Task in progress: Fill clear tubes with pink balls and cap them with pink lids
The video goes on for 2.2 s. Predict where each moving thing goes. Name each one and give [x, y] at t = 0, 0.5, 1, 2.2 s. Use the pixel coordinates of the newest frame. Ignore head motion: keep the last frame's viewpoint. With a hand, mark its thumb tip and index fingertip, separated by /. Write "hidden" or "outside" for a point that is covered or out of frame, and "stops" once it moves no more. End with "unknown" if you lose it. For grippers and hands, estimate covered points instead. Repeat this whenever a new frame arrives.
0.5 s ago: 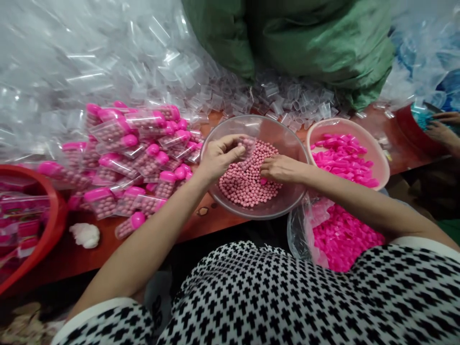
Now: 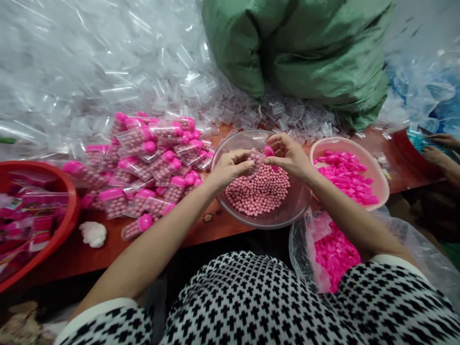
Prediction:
pink lid: [269, 151] [263, 155] [259, 158] [263, 158]
right hand: [261, 160]/[266, 146] [263, 158]/[259, 151] [259, 165]/[258, 159] [265, 153]/[254, 160]

